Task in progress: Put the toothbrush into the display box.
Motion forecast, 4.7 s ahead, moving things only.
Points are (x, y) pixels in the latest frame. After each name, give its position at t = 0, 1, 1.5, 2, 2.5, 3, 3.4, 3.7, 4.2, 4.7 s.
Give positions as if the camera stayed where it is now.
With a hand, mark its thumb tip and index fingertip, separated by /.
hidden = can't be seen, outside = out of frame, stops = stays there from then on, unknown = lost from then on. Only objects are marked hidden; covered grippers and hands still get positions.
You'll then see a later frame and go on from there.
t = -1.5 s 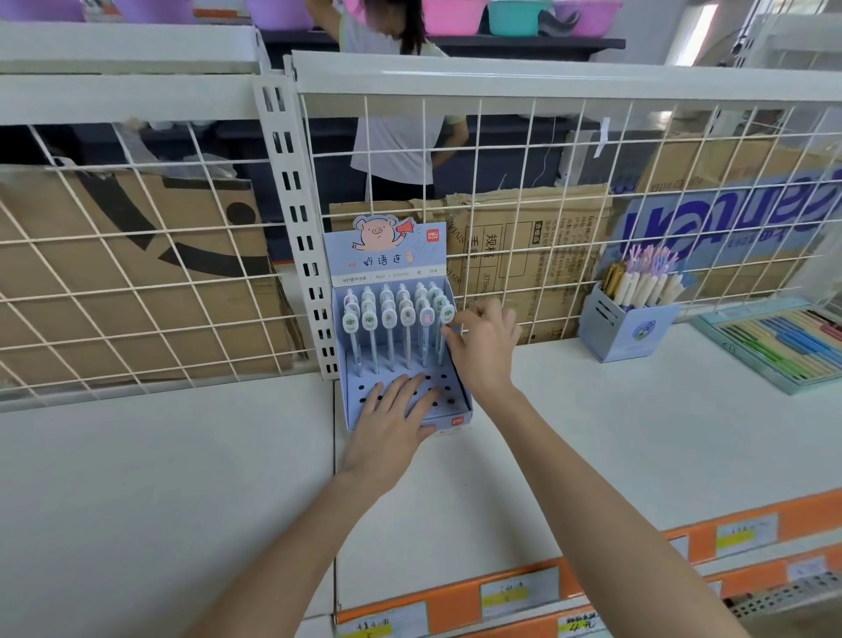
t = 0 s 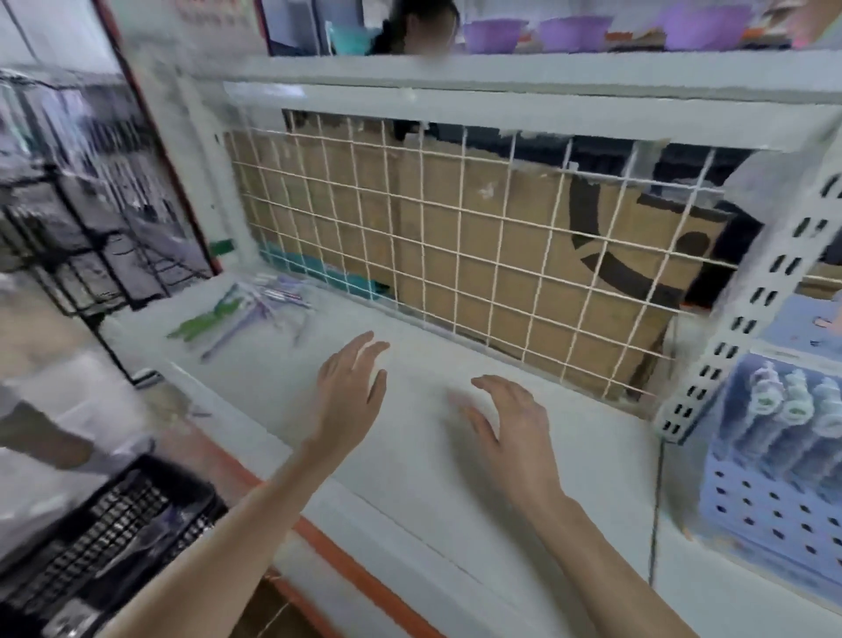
purple pen with round topper: hidden (240, 322) (278, 316) (499, 351) (742, 422) (750, 426) (750, 422) (756, 425) (752, 431) (765, 441)
white, blue and orange bunny pen: hidden (313, 317) (346, 323) (543, 369) outside outside outside outside outside (841, 541)
left hand: (380, 371)/(384, 353) (223, 334)/(220, 345) (273, 324)/(275, 329) (496, 374)/(497, 358) (755, 459)/(743, 451) (776, 445)/(768, 435) (769, 444)/(751, 427) (775, 444)/(758, 429) (777, 454)/(761, 402) (775, 422)/(786, 382)
right hand: (472, 412)/(471, 387) (312, 325)/(317, 324) (343, 318)/(339, 331) (538, 386)/(530, 374) outside outside outside outside (822, 555)/(835, 540) (824, 552)/(829, 534)

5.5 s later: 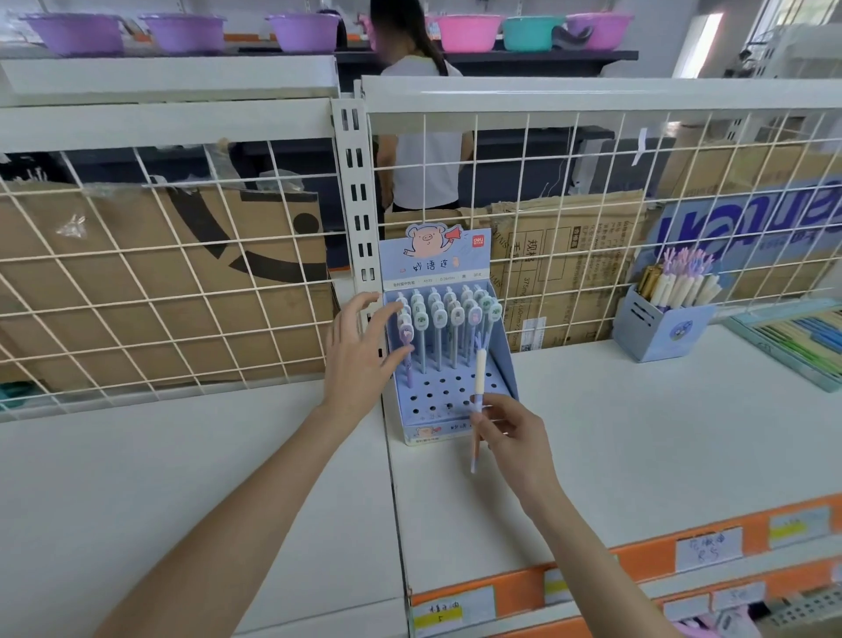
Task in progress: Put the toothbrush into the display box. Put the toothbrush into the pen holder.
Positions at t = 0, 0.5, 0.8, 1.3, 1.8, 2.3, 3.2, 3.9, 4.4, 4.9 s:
white, blue and orange bunny pen: (478, 401) (503, 414) (542, 407) (698, 378) (766, 279) (773, 248) (720, 283) hidden hidden hidden
left hand: (406, 345)/(393, 307) (505, 379)/(496, 358) (555, 379)/(552, 371) (713, 360)/(700, 351) (670, 353)/(670, 309) (647, 362)/(663, 313) (644, 362)/(652, 307) outside/(165, 596) outside outside
right hand: (470, 411)/(468, 402) (499, 430)/(498, 418) (566, 381)/(569, 365) (698, 341)/(696, 330) (785, 246)/(797, 226) (798, 217)/(812, 199) (719, 301)/(736, 253) (333, 620)/(287, 566) outside outside

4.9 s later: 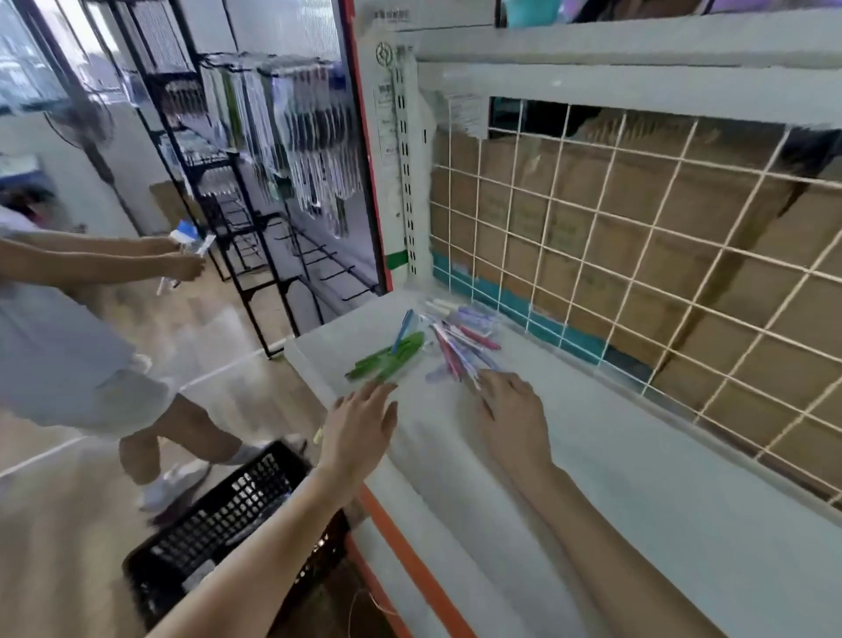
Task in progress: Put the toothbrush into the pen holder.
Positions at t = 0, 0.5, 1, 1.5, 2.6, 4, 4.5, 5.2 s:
pale blue pen with round topper: hidden (415, 354) (418, 357) (553, 487) hidden hidden hidden hidden
white and purple bunny pen: hidden (453, 349) (468, 329) (651, 507) hidden hidden hidden hidden
left hand: (392, 406)/(394, 385) (398, 372)/(399, 372) (411, 365)/(413, 372) (568, 533)/(556, 454) unknown
right hand: (481, 398)/(480, 379) (458, 358)/(461, 354) (473, 357)/(470, 358) (627, 567)/(631, 554) unknown

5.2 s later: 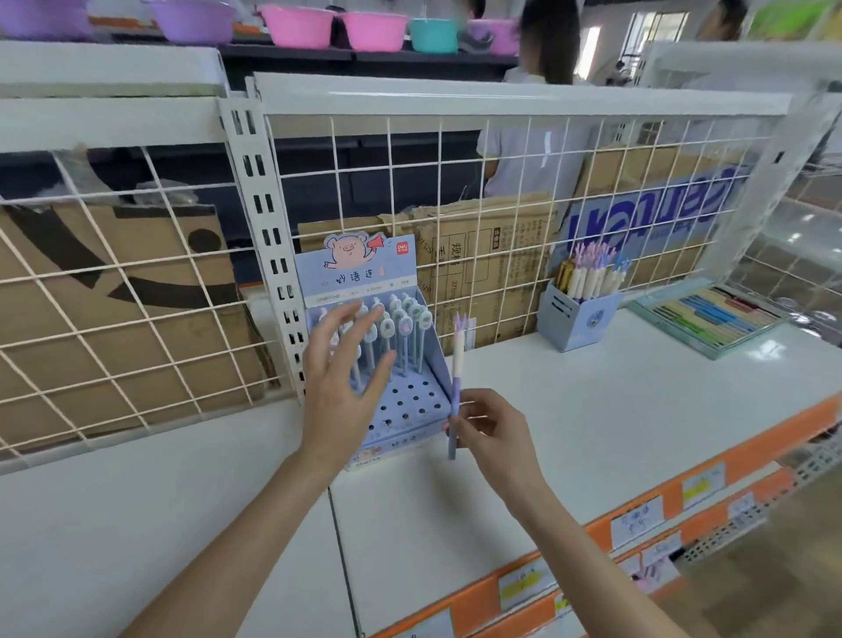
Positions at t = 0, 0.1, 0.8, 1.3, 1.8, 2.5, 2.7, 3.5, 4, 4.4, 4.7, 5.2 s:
white and purple bunny pen: (457, 385) (489, 379) (632, 288) (603, 263) (589, 276) (580, 282) (580, 282) hidden hidden hidden hidden hidden
left hand: (391, 350)/(377, 305) (413, 362)/(407, 321) (552, 356)/(563, 322) (586, 318)/(582, 293) (586, 314)/(580, 300) (561, 337)/(555, 309) (526, 364)/(525, 331) outside outside outside outside outside
right hand: (456, 421)/(451, 403) (485, 410)/(485, 384) (627, 302)/(628, 299) (612, 269)/(609, 262) (598, 289)/(600, 268) (607, 299)/(609, 256) (560, 345)/(540, 319) outside outside outside outside outside

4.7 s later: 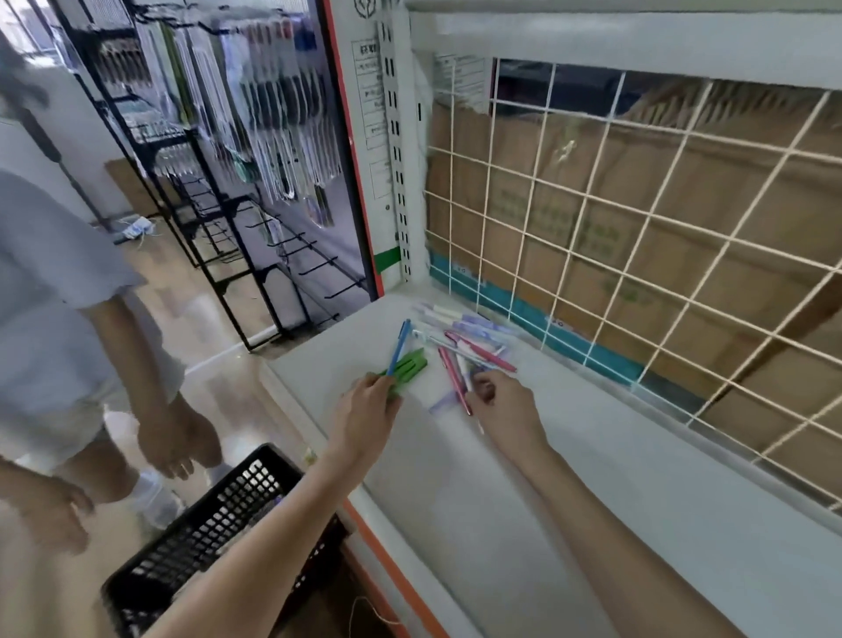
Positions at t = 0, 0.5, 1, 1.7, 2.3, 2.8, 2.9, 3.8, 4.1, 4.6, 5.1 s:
green pen: (401, 376) (395, 385) (463, 460) outside hidden hidden hidden hidden hidden hidden hidden
white, blue and orange bunny pen: (467, 388) (461, 401) (545, 518) hidden hidden hidden hidden hidden hidden hidden hidden
left hand: (396, 397)/(392, 381) (390, 396)/(396, 399) (459, 461)/(465, 454) outside unknown
right hand: (468, 391)/(469, 383) (460, 413)/(454, 404) (536, 546)/(526, 525) outside unknown

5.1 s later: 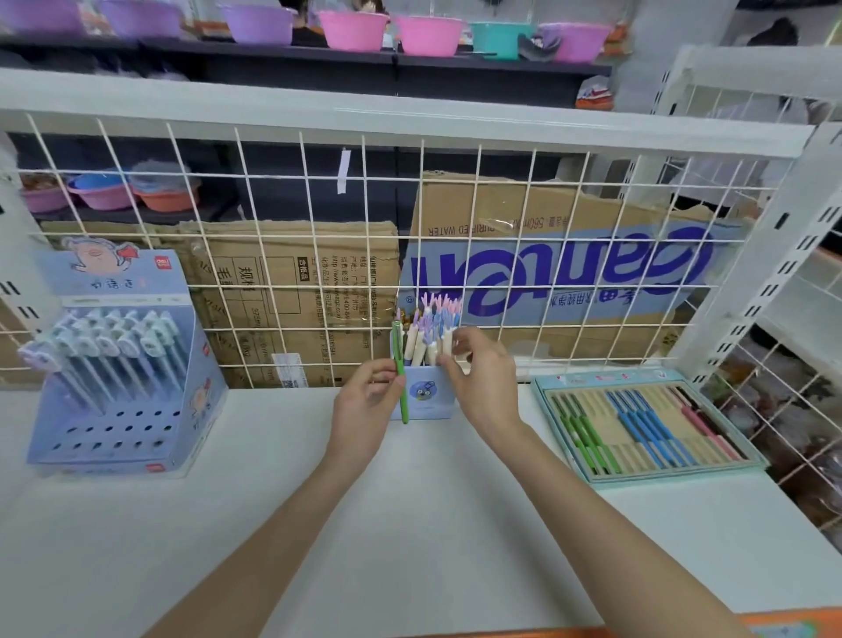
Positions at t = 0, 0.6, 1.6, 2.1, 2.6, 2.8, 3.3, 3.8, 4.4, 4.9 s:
green pen: (400, 372) (412, 390) (642, 433) (644, 422) (619, 430) (616, 432) (617, 434) (615, 435) (616, 433) (625, 432)
left hand: (401, 377)/(398, 364) (414, 397)/(413, 385) (548, 481)/(553, 440) (636, 480)/(618, 440) (632, 476)/(619, 451) (630, 475)/(617, 451) (630, 476)/(613, 448) (630, 474)/(612, 450) (631, 475)/(611, 452) (632, 473)/(613, 438)
right hand: (442, 350)/(451, 335) (479, 358)/(465, 316) (637, 393)/(648, 372) (614, 386)/(617, 372) (598, 384)/(580, 382) (596, 388)/(579, 384) (585, 398)/(579, 386) (585, 401)/(579, 388) (584, 400)/(579, 390) (593, 392)/(584, 379)

